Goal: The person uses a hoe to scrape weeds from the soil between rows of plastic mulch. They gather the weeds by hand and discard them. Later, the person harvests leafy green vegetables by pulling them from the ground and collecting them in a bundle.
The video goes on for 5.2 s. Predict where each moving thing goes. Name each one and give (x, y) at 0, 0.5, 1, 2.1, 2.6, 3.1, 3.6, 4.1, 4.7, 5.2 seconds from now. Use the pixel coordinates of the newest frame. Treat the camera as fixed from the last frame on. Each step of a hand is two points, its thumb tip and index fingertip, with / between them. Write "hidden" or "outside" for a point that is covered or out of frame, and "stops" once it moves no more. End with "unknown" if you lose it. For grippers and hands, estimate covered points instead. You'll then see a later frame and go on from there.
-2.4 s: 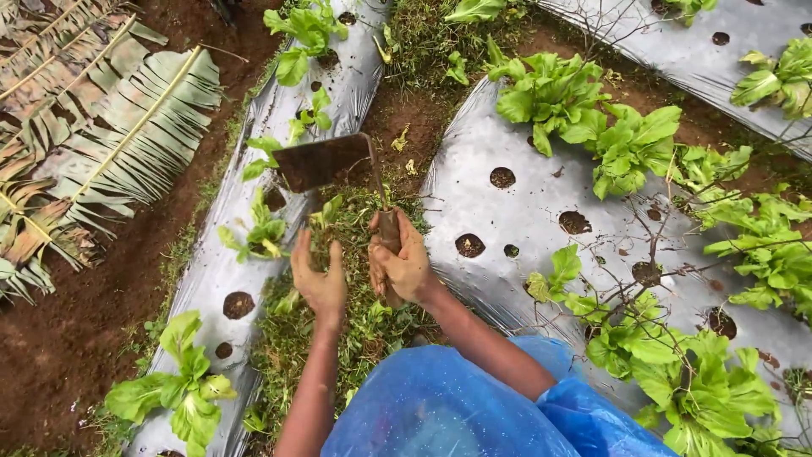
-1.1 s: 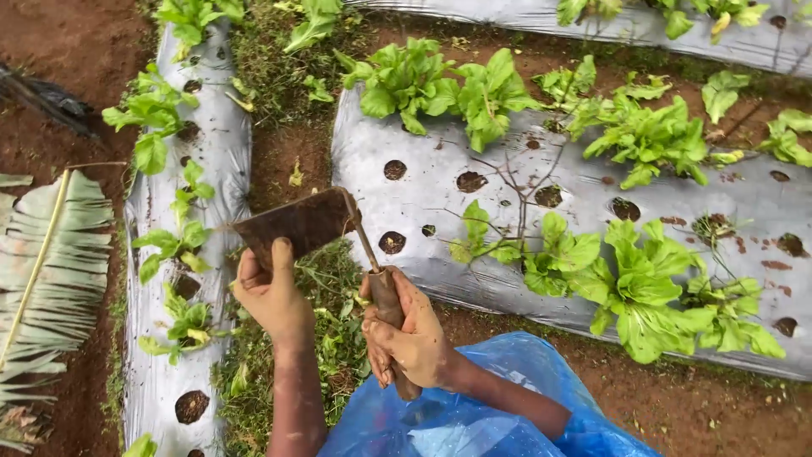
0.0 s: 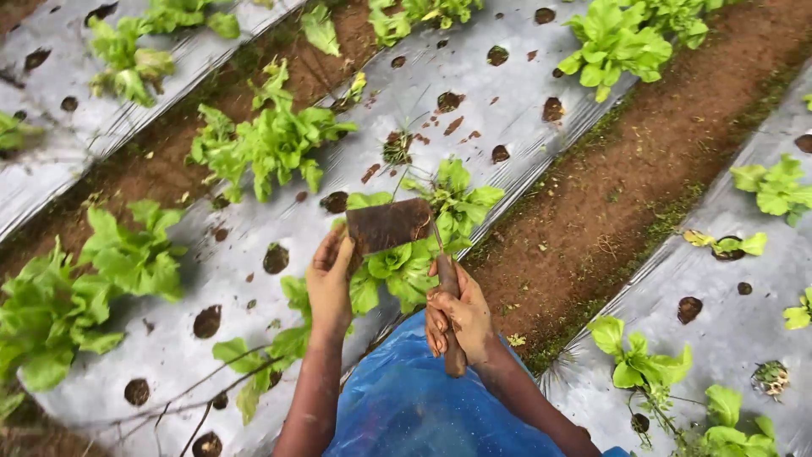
small hand hoe with wooden handle: (419, 241) (586, 156) (731, 92) outside outside outside outside outside outside outside
left hand: (350, 238)/(342, 224) (532, 142)/(526, 141) (667, 93)/(657, 94) outside outside outside outside outside outside outside
right hand: (426, 298)/(425, 273) (591, 188)/(588, 179) (755, 111)/(740, 103) outside outside outside outside outside outside outside

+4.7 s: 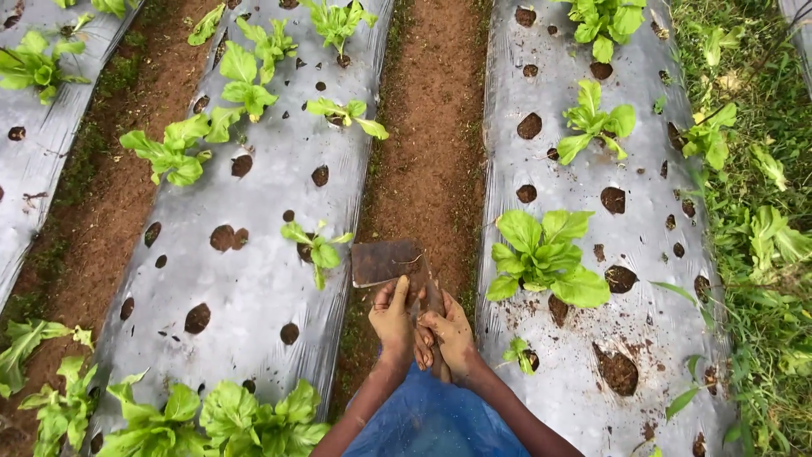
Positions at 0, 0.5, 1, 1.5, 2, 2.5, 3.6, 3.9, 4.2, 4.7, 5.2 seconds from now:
small hand hoe with wooden handle: (411, 272) (383, 114) outside outside hidden hidden hidden outside outside outside outside
left hand: (404, 283)/(403, 281) (392, 117)/(389, 127) (436, 41)/(433, 46) (371, 99)/(369, 111) outside outside outside outside outside outside outside
right hand: (418, 309)/(418, 304) (389, 135)/(393, 143) (462, 16)/(456, 6) outside (519, 67)/(529, 61) (514, 1)/(520, 8) outside outside outside outside outside

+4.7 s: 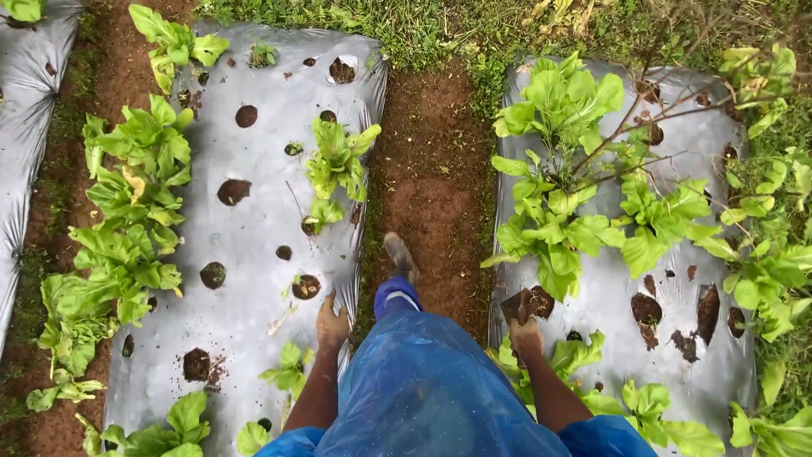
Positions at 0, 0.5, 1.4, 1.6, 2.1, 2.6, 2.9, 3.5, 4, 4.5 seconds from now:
small hand hoe with wooden handle: (518, 308) (512, 212) (507, 129) (483, 125) (461, 119) (519, 104) (524, 105) (504, 145) (455, 135) (455, 135)
left hand: (343, 307)/(332, 287) (339, 174)/(336, 165) (424, 27)/(416, 21) outside outside (522, 7)/outside (504, 52)/(504, 43) (487, 78)/(494, 69) (488, 88)/(494, 86) (487, 78)/(493, 77)
right hand: (515, 315)/(522, 323) (502, 187)/(512, 194) (488, 70)/(503, 87) (478, 61)/(485, 77) (461, 51)/(463, 75) (501, 49)/(495, 54) (499, 61)/(491, 62) (477, 101)/(474, 100) (485, 107)/(479, 119) (496, 125)/(492, 121)

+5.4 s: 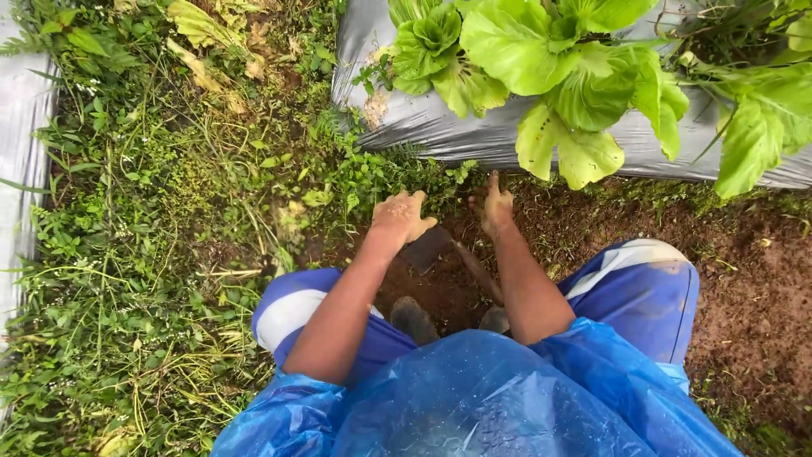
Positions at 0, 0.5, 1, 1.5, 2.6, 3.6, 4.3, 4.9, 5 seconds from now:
bunch of green leaves and twig: hidden hidden hidden hidden (734, 102) (779, 113) (638, 111) (606, 151) (609, 152)
left hand: (434, 220)/(422, 200) (464, 207)/(453, 184) (610, 232)/(594, 197) (625, 195)/(616, 173) (636, 237)/(623, 198) (637, 169)/(625, 183) (613, 147)/(619, 160) (639, 166)/(624, 169) (642, 168)/(622, 172)
right hand: (498, 173)/(483, 185) (568, 174)/(586, 179) (686, 94)/(691, 94) (695, 80)/(718, 50) (679, 63)/(692, 56) (671, 59)/(672, 84) (751, 45)/(736, 32) (765, 17)/(772, 46) (774, 22)/(742, 22)

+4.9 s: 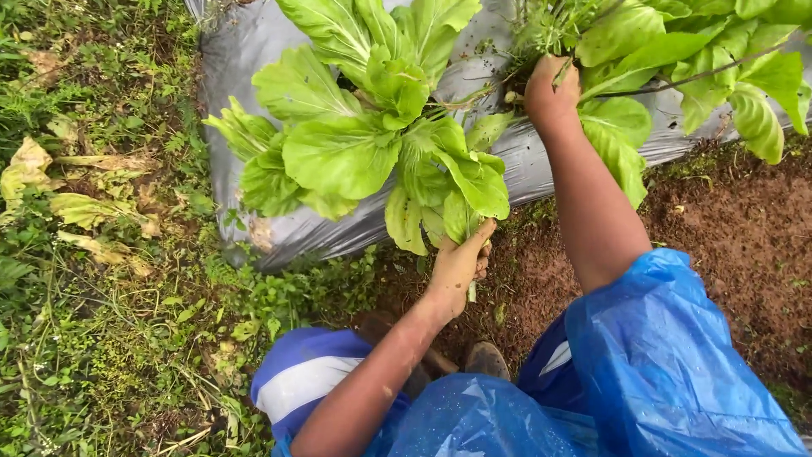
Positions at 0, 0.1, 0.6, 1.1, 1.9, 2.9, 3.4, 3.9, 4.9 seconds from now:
bunch of green leaves and twig: (462, 218) (465, 218) (468, 219) (467, 220) (472, 219) (441, 211) (486, 224) (396, 248) (317, 179)
left hand: (494, 223)/(486, 228) (497, 225)/(486, 230) (501, 229)/(492, 235) (498, 228)/(489, 232) (503, 227)/(497, 239) (426, 198)/(470, 184) (555, 269)/(523, 237) (409, 300)/(437, 311) (333, 168)/(362, 169)
right hand: (547, 58)/(576, 70) (559, 58)/(543, 58) (548, 80)/(562, 56) (557, 88)/(541, 87) (537, 70)/(545, 85) outside/(469, 453) (584, 147)/(562, 191) (532, 108)/(519, 81) (531, 70)/(540, 105)

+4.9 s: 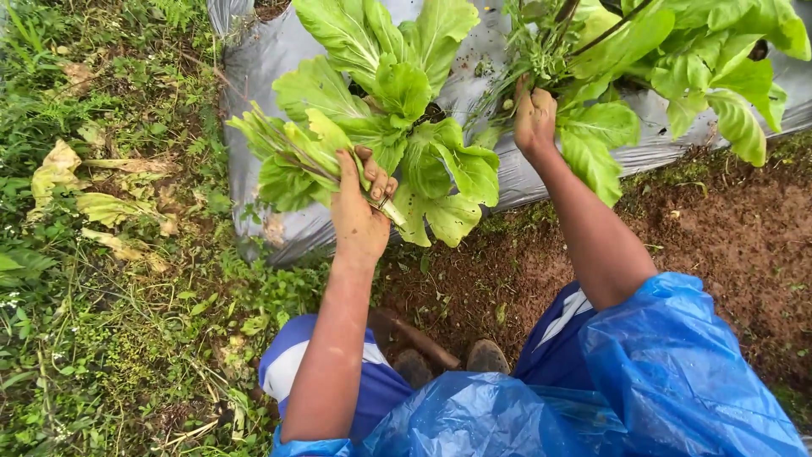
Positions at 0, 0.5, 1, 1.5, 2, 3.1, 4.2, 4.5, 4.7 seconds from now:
bunch of green leaves and twig: (327, 163) (347, 153) (353, 160) (356, 166) (351, 169) (364, 177) (374, 164) (387, 161) (379, 170)
left hand: (342, 153)/(368, 154) (362, 154)/(386, 157) (369, 156)/(386, 160) (375, 163)/(393, 167) (373, 165)/(391, 170) (384, 174)/(400, 180) (390, 164)/(408, 172) (434, 175)/(418, 157) (426, 177)/(438, 167)
right hand: (524, 74)/(533, 107) (557, 70)/(547, 69) (545, 83)/(554, 68) (518, 105)/(512, 115) (522, 77)/(522, 84) (514, 96)/(517, 93) (532, 107)/(538, 112) (493, 97)/(503, 103) (422, 189)/(414, 183)

